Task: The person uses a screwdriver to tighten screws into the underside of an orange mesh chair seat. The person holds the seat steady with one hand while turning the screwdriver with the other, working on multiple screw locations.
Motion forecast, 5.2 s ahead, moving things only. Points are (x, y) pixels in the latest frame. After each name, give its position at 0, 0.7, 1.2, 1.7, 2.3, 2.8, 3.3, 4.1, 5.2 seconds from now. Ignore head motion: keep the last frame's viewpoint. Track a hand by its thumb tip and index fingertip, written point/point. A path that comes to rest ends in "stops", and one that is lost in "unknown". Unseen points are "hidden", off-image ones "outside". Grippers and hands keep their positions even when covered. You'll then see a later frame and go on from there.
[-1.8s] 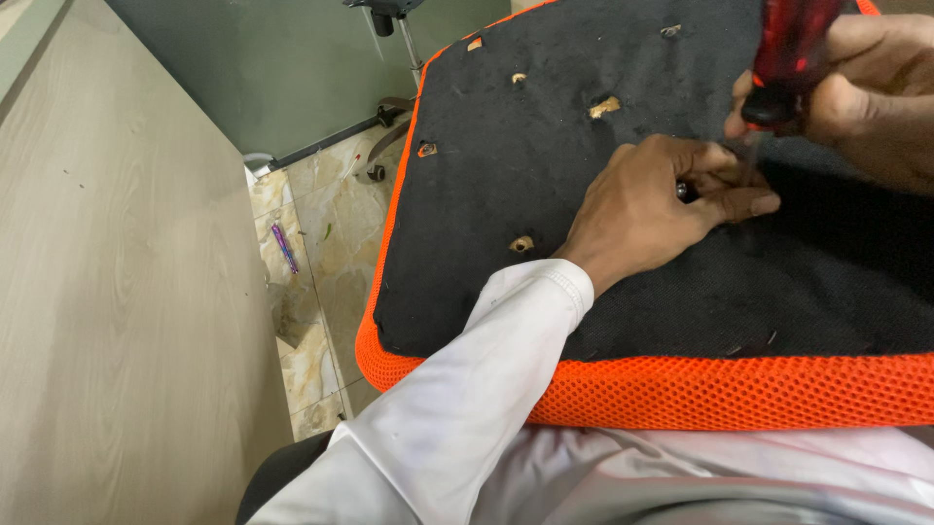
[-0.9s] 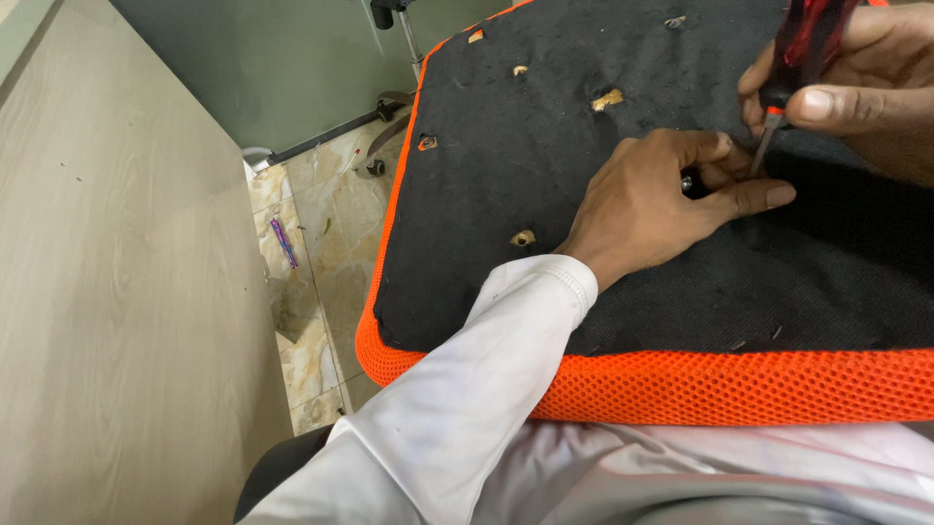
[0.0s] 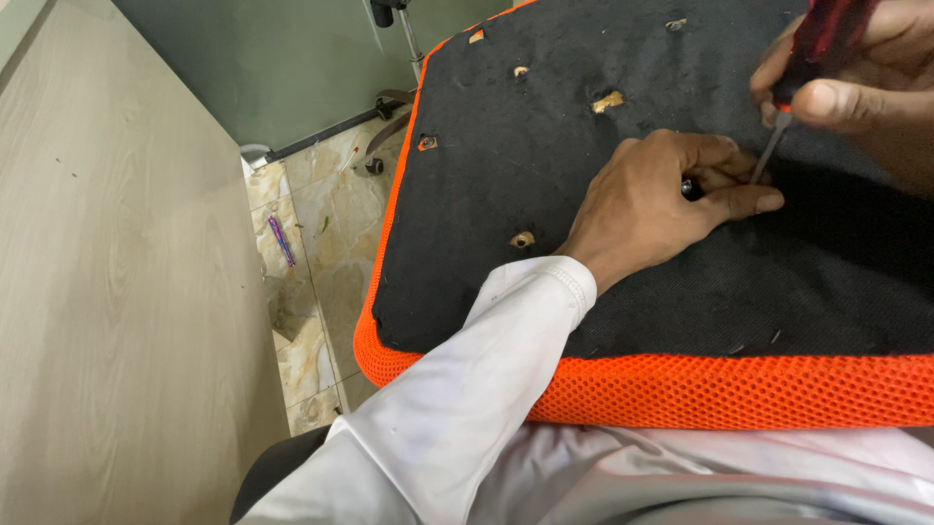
red-handled screwdriver: (797, 76) (794, 84) (782, 85) (770, 71) (783, 77) (777, 76) (782, 74) (792, 72) (782, 80)
right hand: (793, 101)/(768, 90) (786, 120)/(771, 100) (785, 129)/(748, 90) (780, 91)/(748, 60) (801, 71)/(761, 56) (807, 82)/(766, 66) (798, 76)/(751, 64) (796, 93)/(760, 73) (806, 96)/(766, 80)

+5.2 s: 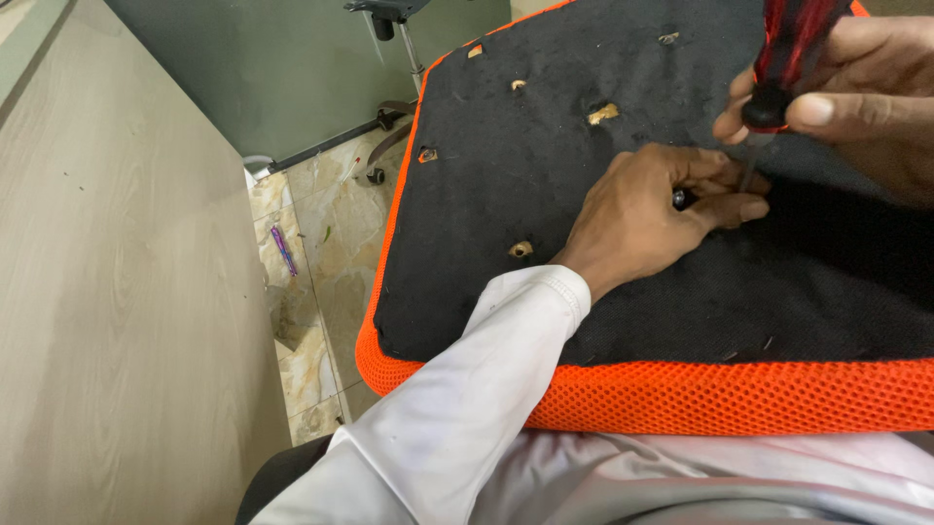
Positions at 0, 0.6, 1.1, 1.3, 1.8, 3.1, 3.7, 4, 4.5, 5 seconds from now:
red-handled screwdriver: (772, 96) (768, 97) (776, 91) (790, 89) (788, 91) (802, 92) (800, 97) (776, 94) (781, 96) (803, 100)
left hand: (773, 213)/(757, 191) (776, 219)/(748, 201) (770, 211)/(756, 189) (781, 218)/(743, 195) (779, 212)/(755, 186) (778, 225)/(739, 200) (784, 226)/(744, 203) (783, 214)/(755, 195) (786, 218)/(744, 176) (781, 225)/(746, 188)
right hand: (795, 111)/(757, 95) (805, 103)/(765, 85) (803, 99)/(759, 97) (796, 109)/(760, 94) (804, 92)/(763, 87) (792, 111)/(774, 107) (789, 126)/(770, 107) (802, 104)/(759, 86) (808, 112)/(776, 94) (796, 123)/(780, 103)

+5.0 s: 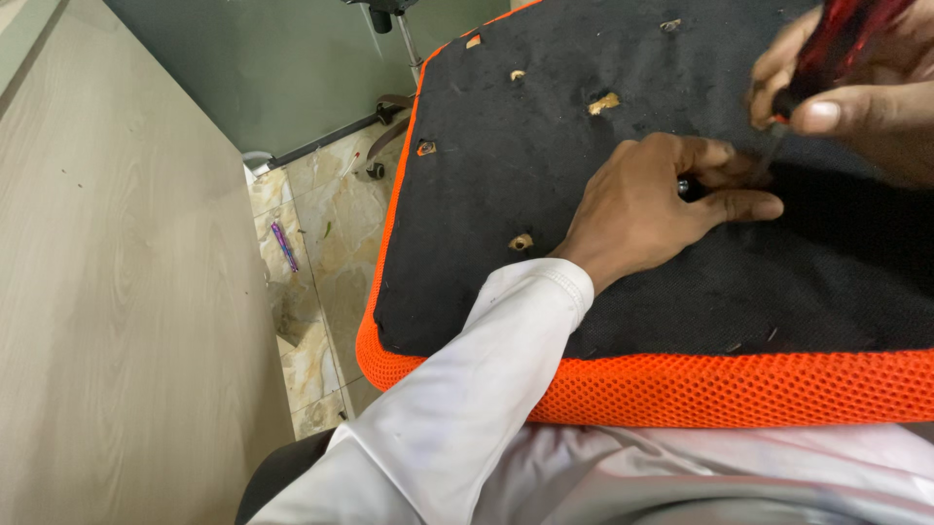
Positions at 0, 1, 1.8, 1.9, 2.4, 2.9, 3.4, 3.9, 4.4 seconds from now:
red-handled screwdriver: (801, 88) (793, 80) (816, 68) (827, 67) (795, 81) (796, 80) (800, 74) (789, 79) (786, 79)
right hand: (794, 111)/(778, 91) (792, 101)/(778, 84) (793, 100)/(768, 52) (792, 102)/(783, 79) (796, 98)/(751, 76) (770, 123)/(753, 99) (795, 104)/(775, 101) (800, 97)/(771, 74) (801, 92)/(769, 71)

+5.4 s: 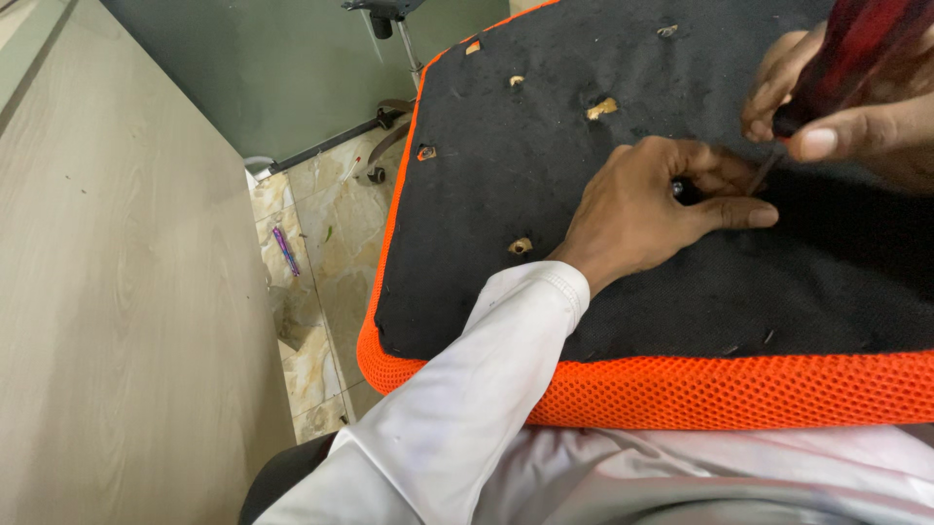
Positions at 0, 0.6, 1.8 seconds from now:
red-handled screwdriver: (810, 99) (779, 71) (783, 45)
left hand: (777, 223)/(747, 190) (778, 216)/(728, 206) (756, 200)/(744, 180)
right hand: (792, 141)/(771, 106) (765, 108)/(746, 89) (747, 74)/outside

